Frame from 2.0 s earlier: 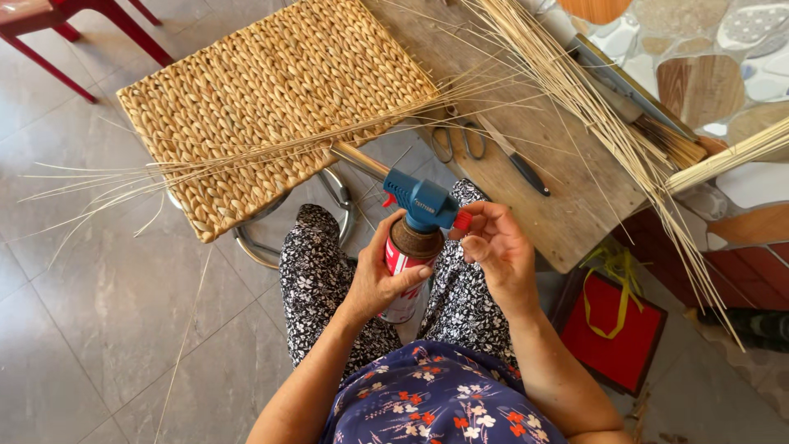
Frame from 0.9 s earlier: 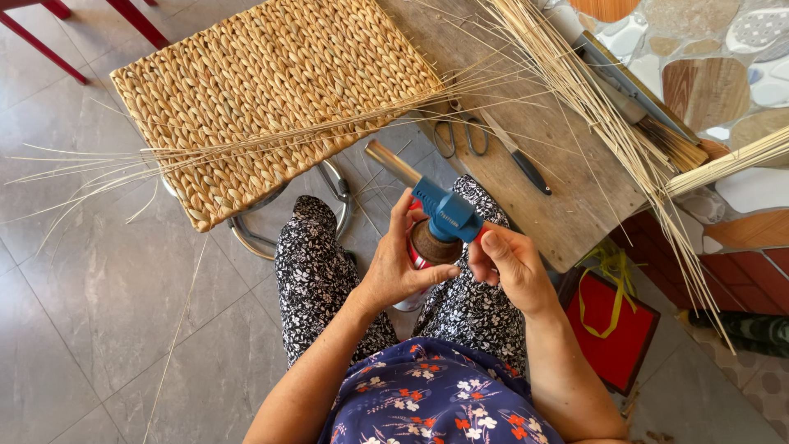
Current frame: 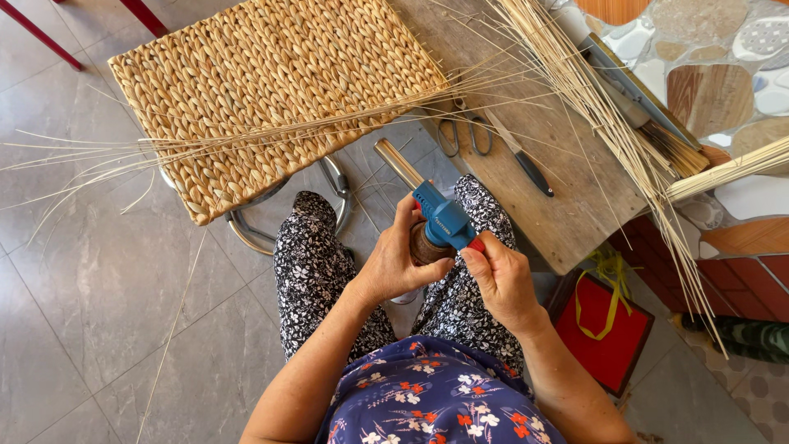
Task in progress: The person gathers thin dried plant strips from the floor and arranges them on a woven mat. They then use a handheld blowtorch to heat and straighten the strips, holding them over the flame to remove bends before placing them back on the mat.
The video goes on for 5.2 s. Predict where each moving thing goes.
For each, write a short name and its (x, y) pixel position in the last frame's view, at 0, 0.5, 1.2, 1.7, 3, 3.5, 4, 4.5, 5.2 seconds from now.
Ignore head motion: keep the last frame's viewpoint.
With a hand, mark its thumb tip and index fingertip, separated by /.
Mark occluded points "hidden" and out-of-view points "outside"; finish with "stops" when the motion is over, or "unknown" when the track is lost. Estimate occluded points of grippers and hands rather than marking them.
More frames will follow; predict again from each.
blue blowtorch on red and white gas canister: (436, 237) (433, 234) (434, 234) (430, 236) (434, 240) (434, 240) (433, 245) (441, 260) (455, 243)
left hand: (450, 265)/(423, 185) (451, 260)/(422, 183) (452, 259)/(423, 182) (452, 252)/(427, 190) (455, 259)/(441, 195) (460, 262)/(441, 192) (460, 266)/(441, 194) (466, 280)/(449, 207) (479, 263)/(443, 201)
right hand: (466, 249)/(473, 257) (457, 249)/(471, 255) (455, 248)/(472, 253) (439, 267)/(456, 271) (444, 269)/(454, 279) (451, 270)/(444, 282) (455, 283)/(447, 290) (481, 274)/(466, 241) (503, 280)/(490, 268)

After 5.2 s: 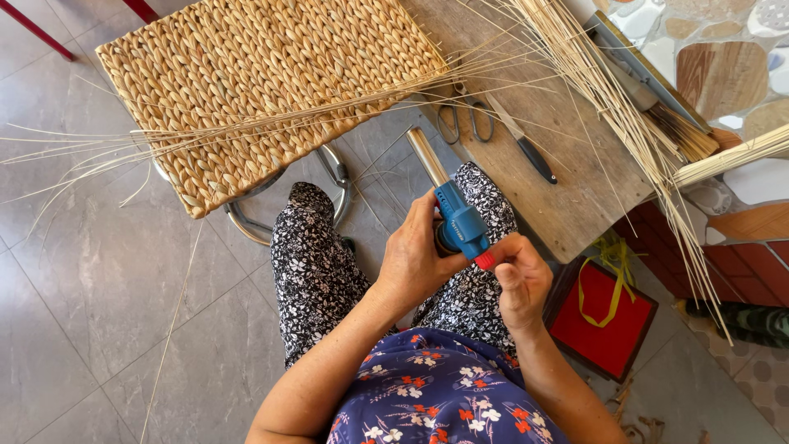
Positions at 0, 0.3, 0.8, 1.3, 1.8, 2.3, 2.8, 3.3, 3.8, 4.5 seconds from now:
left hand: (478, 252)/(441, 189) (476, 251)/(439, 189) (473, 249)/(438, 187) (471, 249)/(441, 188) (468, 247)/(438, 190) (469, 247)/(437, 191) (466, 244)/(438, 189) stops
right hand: (503, 268)/(490, 257) (479, 265)/(485, 265) (475, 256)/(476, 264) (464, 259)/(473, 264) (463, 254)/(470, 262) (469, 249)/(470, 264) (459, 254)/(465, 265) (462, 249)/(463, 261) (463, 247)/(464, 258) (456, 249)/(466, 257)

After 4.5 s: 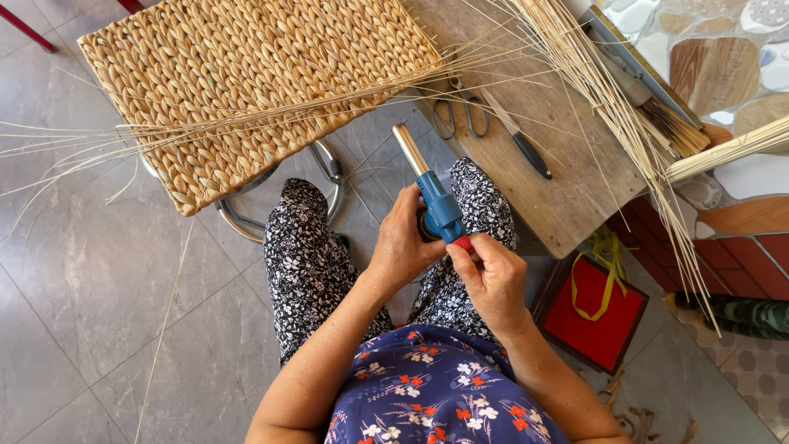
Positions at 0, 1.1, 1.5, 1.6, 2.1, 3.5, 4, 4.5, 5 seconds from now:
blue blowtorch on red and white gas canister: (436, 218) (435, 220) (434, 220) (434, 220) (432, 221) (438, 228) (440, 231) stops
left hand: (458, 237)/(429, 188) (458, 238)/(430, 191) (459, 238)/(429, 188) (458, 237)/(429, 188) (459, 236)/(435, 181) (462, 248)/(435, 185) (462, 249)/(436, 183) (466, 248)/(441, 186) (468, 253)/(446, 183)
right hand: (450, 245)/(461, 254) (447, 245)/(460, 254) (448, 245)/(459, 253) (449, 244)/(459, 254) (442, 256)/(456, 255) (456, 253)/(460, 263) (457, 258)/(463, 267) (463, 263)/(468, 264) (491, 270)/(481, 234)

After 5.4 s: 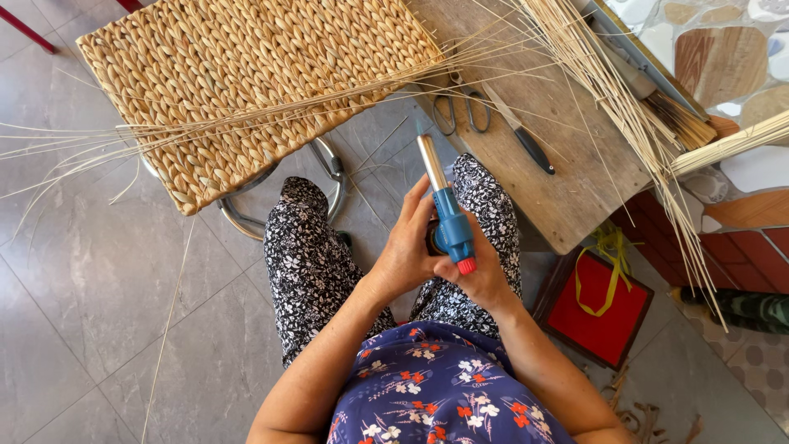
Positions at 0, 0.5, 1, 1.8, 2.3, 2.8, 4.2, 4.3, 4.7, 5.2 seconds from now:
blue blowtorch on red and white gas canister: (448, 234) (460, 233) (472, 237) (472, 231) (471, 229) (470, 228) (471, 226) (471, 226) (471, 226) (460, 225)
left hand: (462, 252)/(447, 184) (447, 275)/(445, 181) (474, 280)/(461, 183) (481, 268)/(461, 171) (481, 268)/(460, 170) (481, 268)/(460, 170) (479, 267)/(460, 169) (479, 267)/(460, 169) (480, 267)/(459, 169) (467, 267)/(441, 166)
right hand: (440, 271)/(445, 208) (448, 245)/(452, 210) (463, 241)/(473, 204) (488, 253)/(498, 256) (491, 246)/(496, 257) (492, 245)/(496, 257) (495, 243)/(493, 256) (495, 243)/(494, 255) (494, 243)/(491, 256) (460, 266)/(486, 207)

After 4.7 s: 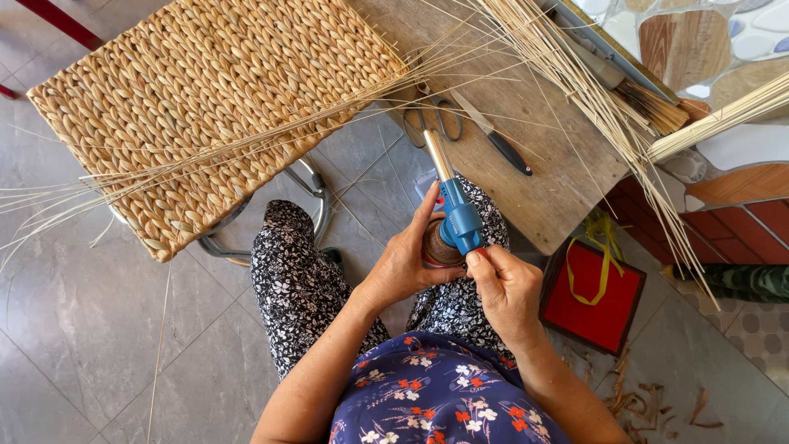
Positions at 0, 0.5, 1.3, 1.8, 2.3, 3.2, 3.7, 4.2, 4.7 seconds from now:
blue blowtorch on red and white gas canister: (449, 238) (437, 238) (428, 232) (425, 229) (427, 229) (455, 232) (484, 238) stops
single thin dried plant strip: hidden hidden hidden (286, 133) (300, 126) (344, 108) (400, 124) (397, 121) (400, 129)
left hand: (463, 277)/(431, 182) (450, 278)/(412, 181) (312, 147)/(309, 137) (310, 134)/(305, 136) (260, 154)/(266, 152) (241, 234)/(252, 220) (264, 281)/(269, 264) (257, 287)/(263, 271) (262, 288)/(267, 272)
right hand: (472, 254)/(472, 266) (441, 280)/(462, 217) (419, 240)/(419, 199) (417, 236)/(414, 199) (419, 236)/(419, 196) (451, 235)/(448, 193) (484, 248)/(472, 195) (487, 247)/(470, 195) (479, 245)/(461, 194)

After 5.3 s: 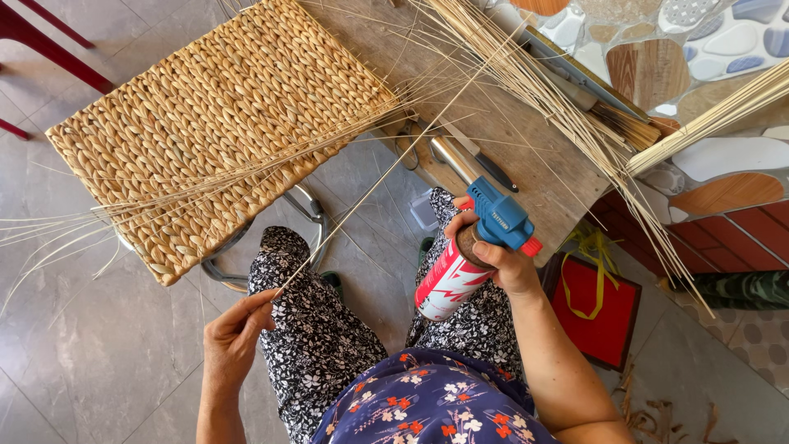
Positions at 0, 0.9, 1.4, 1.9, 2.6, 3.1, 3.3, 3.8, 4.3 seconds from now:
blue blowtorch on red and white gas canister: (480, 242) (485, 237) (488, 234) (491, 224) (511, 197) (531, 172) (519, 188) (483, 243) (463, 269)
left hand: (266, 308)/(271, 293) (265, 311)/(271, 295) (266, 311)/(271, 295) (266, 310)/(271, 295) (263, 311)/(268, 294) (264, 313)/(269, 297) (263, 313)/(269, 297) (267, 310)/(272, 295) (275, 295)/(282, 281)
right hand: (478, 247)/(461, 203) (485, 242)/(465, 198) (487, 241)/(467, 199) (490, 228)/(472, 187) (514, 197)/(497, 158) (536, 169)/(522, 132) (523, 188)/(507, 149) (484, 247)/(462, 206) (462, 275)/(437, 236)

